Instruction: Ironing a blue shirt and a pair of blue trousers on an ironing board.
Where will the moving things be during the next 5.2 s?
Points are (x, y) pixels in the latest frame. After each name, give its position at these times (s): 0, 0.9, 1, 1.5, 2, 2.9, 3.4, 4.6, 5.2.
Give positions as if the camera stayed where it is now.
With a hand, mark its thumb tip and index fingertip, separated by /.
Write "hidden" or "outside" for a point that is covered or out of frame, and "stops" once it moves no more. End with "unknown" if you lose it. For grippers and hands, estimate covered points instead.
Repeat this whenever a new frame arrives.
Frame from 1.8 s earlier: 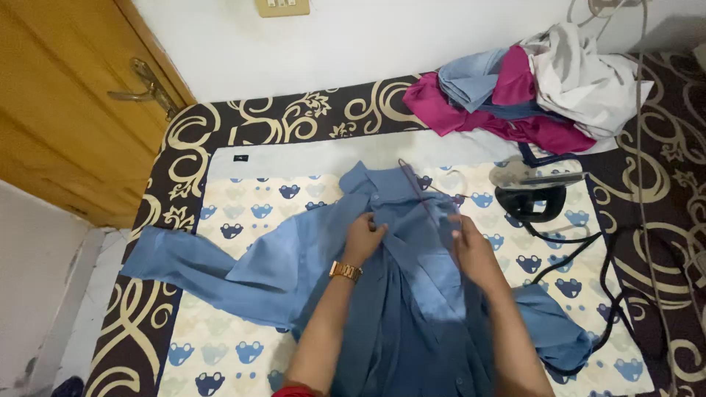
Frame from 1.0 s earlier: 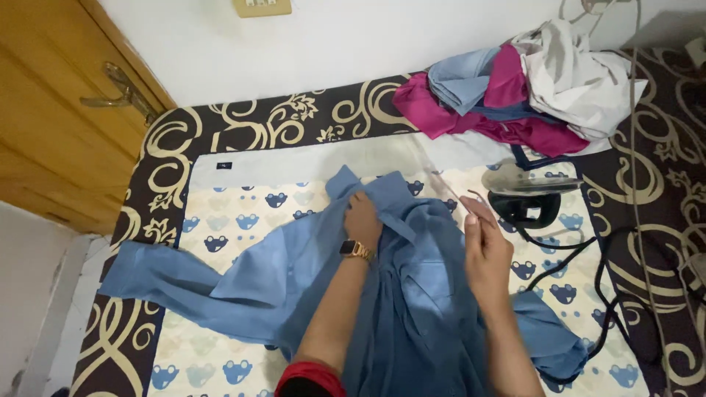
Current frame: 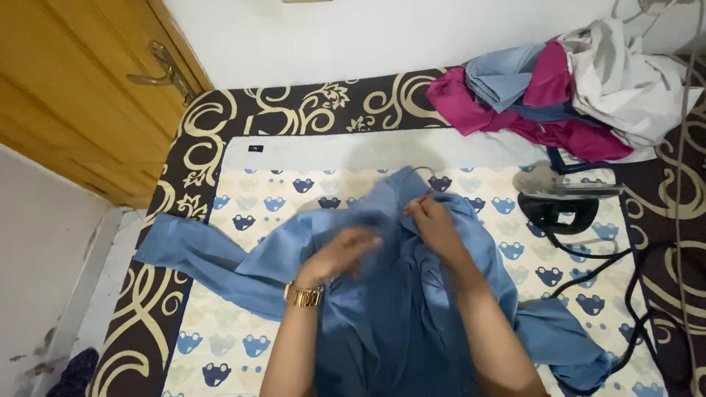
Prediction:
blue button-up shirt: (392, 309) (396, 308) (396, 308) (396, 304) (397, 305) (395, 310) (405, 307) (395, 309) (405, 316)
red wire hanger: (417, 215) (397, 224) (395, 227) (354, 218) (343, 218) (354, 190) (395, 191) (401, 195) (401, 195)
left hand: (378, 242)/(378, 241) (366, 232)/(368, 216) (366, 234)/(367, 217) (342, 222)/(341, 209) (324, 213)/(324, 202) (340, 197)/(336, 188) (370, 202)/(371, 193) (383, 257)/(384, 252) (402, 241)/(382, 238)
right hand: (413, 204)/(408, 210) (403, 261)/(402, 212) (405, 254)/(404, 229) (474, 180)/(457, 180) (462, 206)/(465, 193) (453, 202)/(452, 202) (443, 213)/(441, 193) (412, 213)/(419, 214) (435, 235)/(435, 224)

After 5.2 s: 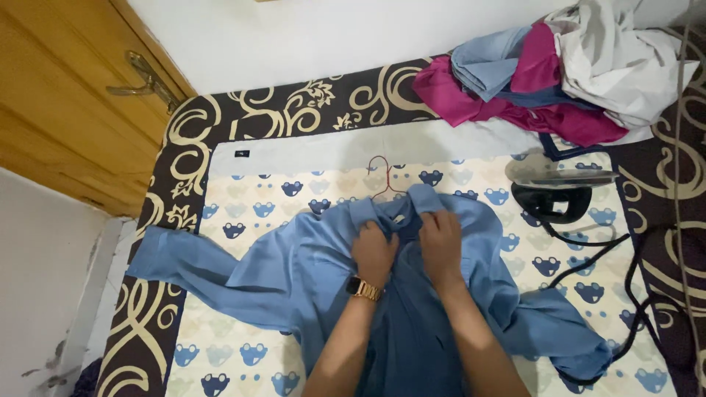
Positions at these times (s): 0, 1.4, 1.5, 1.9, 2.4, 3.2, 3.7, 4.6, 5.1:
blue button-up shirt: (399, 309) (392, 309) (390, 308) (387, 308) (387, 310) (386, 312) (388, 311) (389, 310) (385, 284)
red wire hanger: (388, 189) (388, 189) (388, 189) (388, 189) (388, 189) (388, 189) (388, 189) (381, 202) (371, 135)
left hand: (395, 233)/(374, 231) (370, 222)/(371, 216) (379, 224)/(377, 217) (380, 231)/(378, 223) (377, 233)/(383, 225) (380, 225)/(380, 215) (387, 232)/(383, 220) (376, 216)/(369, 202) (366, 144)/(370, 134)
right hand: (427, 226)/(426, 215) (402, 222)/(405, 221) (391, 223)/(395, 221) (396, 221)/(400, 219) (393, 228)/(394, 220) (384, 229)/(387, 224) (388, 227)/(388, 226) (396, 210)/(405, 194) (387, 153)/(381, 143)

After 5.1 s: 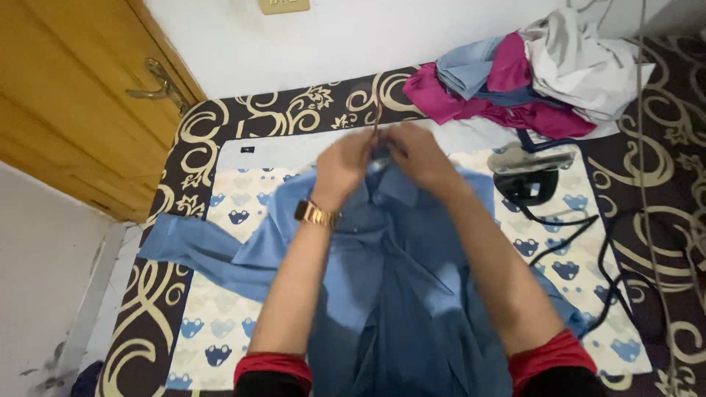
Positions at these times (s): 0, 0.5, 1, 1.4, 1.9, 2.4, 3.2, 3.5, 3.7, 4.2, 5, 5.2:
blue button-up shirt: (388, 281) (380, 234) (377, 240) (372, 273) (382, 300) (380, 304) (390, 301) stops
red wire hanger: (376, 132) (373, 77) (371, 77) (357, 127) (374, 180) (376, 174) stops
left hand: (371, 144)/(374, 134) (363, 85)/(365, 76) (369, 87)/(368, 82) (352, 133)/(349, 136) (372, 185)/(370, 188) (354, 222)/(353, 221) (377, 218)/(370, 222) (385, 226)/(385, 219) (386, 234)/(381, 220) (387, 225)/(373, 215) (375, 213)/(363, 210) (368, 217)/(361, 214)
right hand: (391, 153)/(385, 143) (382, 87)/(385, 78) (384, 103)/(382, 96) (361, 133)/(367, 133) (384, 183)/(386, 183) (400, 231)/(400, 230) (406, 222)/(410, 218) (400, 225)/(405, 222) (397, 222)/(399, 220) (399, 224)/(401, 224) (394, 232)/(394, 226) (403, 221)/(406, 221)

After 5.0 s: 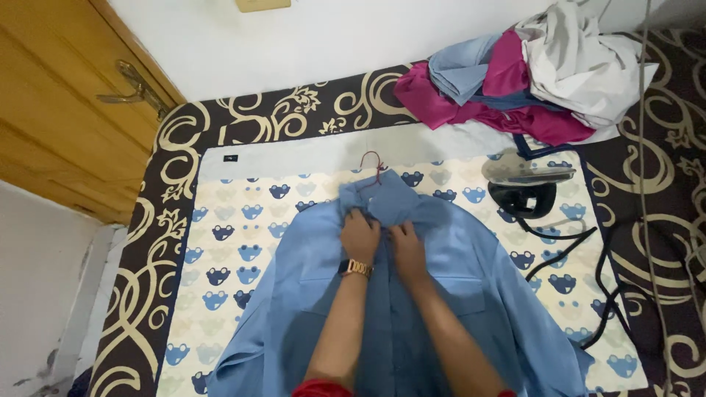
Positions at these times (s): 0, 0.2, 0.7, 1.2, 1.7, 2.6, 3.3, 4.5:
left hand: (371, 218)/(359, 215) (365, 222)/(357, 219) (380, 228)/(377, 225) (379, 230)/(374, 226) (379, 233)/(377, 229) (377, 233)/(376, 226) (375, 230)/(377, 226) (361, 187)/(356, 184)
right hand: (391, 236)/(391, 231) (400, 226)/(403, 225) (388, 224)/(388, 223) (387, 228)/(386, 224) (387, 229)/(385, 227) (385, 230)/(382, 230) (386, 230)/(386, 227) (385, 190)/(383, 173)

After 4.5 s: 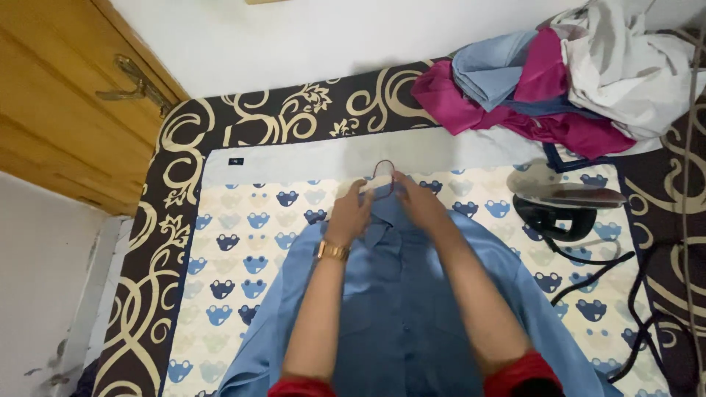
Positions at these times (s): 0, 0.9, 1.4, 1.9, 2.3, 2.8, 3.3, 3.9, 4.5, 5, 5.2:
blue button-up shirt: (397, 303) (399, 308) (400, 317) (395, 317) (394, 321) (403, 324) (398, 318) stops
left hand: (373, 191)/(368, 186) (343, 219)/(351, 226) (328, 224)/(337, 217) (369, 251)/(347, 212) (381, 282)/(368, 263) (384, 299)/(380, 282) (383, 266)/(378, 265) (378, 274)/(375, 270) stops
right hand: (399, 194)/(397, 175) (446, 207)/(441, 209) (449, 223)/(441, 211) (421, 242)/(404, 218) (387, 277)/(405, 263) (416, 267)/(418, 257) (391, 265)/(394, 256) (391, 275)/(393, 275) stops

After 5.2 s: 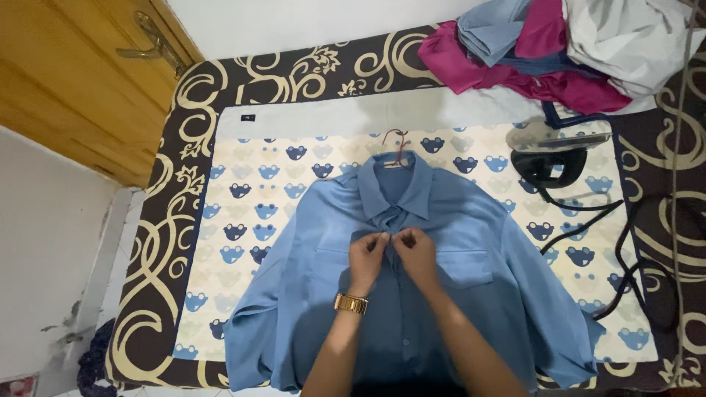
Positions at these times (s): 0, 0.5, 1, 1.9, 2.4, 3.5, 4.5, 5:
left hand: (386, 234)/(385, 235) (388, 239)/(391, 235) (389, 239)/(385, 236) (389, 236)/(387, 232) (391, 235)/(391, 236) (396, 284)/(382, 271) (396, 298)/(374, 289) (394, 275)/(377, 275)
right hand: (395, 236)/(398, 238) (397, 235)/(397, 234) (395, 231)/(395, 232) (398, 229)/(397, 230) (401, 232)/(401, 234) (420, 279)/(421, 260) (412, 302)/(411, 293) (411, 308)/(416, 305)

